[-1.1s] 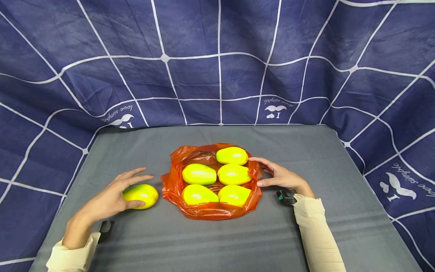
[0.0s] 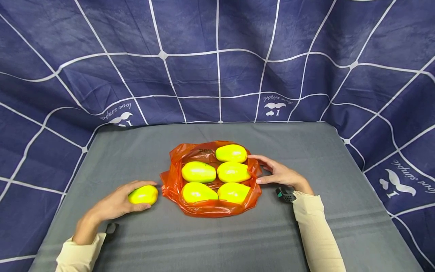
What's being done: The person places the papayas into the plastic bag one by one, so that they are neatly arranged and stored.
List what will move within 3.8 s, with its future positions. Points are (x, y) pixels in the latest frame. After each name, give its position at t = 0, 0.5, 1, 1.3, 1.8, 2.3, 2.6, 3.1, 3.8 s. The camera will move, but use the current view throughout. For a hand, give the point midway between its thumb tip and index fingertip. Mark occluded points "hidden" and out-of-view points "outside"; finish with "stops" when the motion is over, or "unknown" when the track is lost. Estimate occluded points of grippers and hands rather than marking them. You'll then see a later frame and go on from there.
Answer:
yellow-green papaya: (142, 195) (141, 182) (165, 158) (192, 154) (209, 143) (210, 151) stops
left hand: (149, 198) (147, 182) (172, 159) (196, 153) (215, 142) (219, 149) (216, 150) (213, 151) (211, 147)

